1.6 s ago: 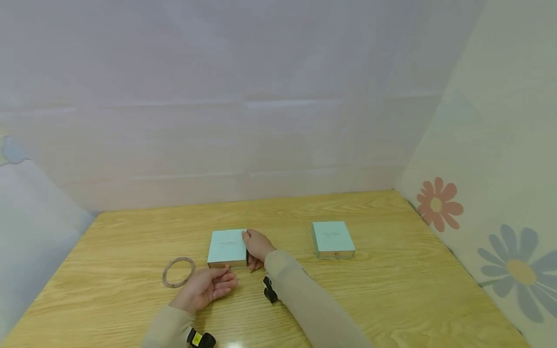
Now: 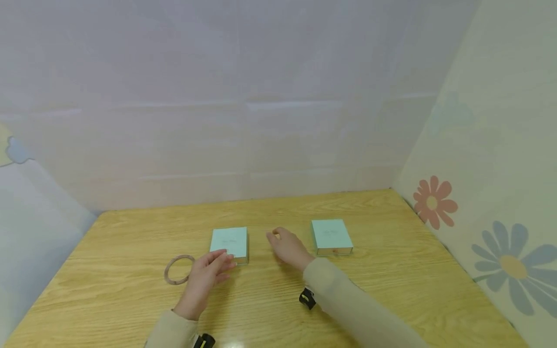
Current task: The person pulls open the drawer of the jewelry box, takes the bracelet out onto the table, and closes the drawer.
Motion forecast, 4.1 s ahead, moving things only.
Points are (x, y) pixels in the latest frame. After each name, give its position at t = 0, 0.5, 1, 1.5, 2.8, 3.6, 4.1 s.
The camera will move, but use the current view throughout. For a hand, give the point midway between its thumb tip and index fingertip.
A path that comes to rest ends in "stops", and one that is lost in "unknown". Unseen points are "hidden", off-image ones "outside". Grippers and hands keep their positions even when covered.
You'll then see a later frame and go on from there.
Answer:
left hand: (231, 254) (237, 255) (241, 254) (255, 249) (266, 253) (270, 253) (276, 252)
right hand: (274, 234) (282, 238) (292, 241) (303, 245) (336, 253) (341, 257) (342, 257)

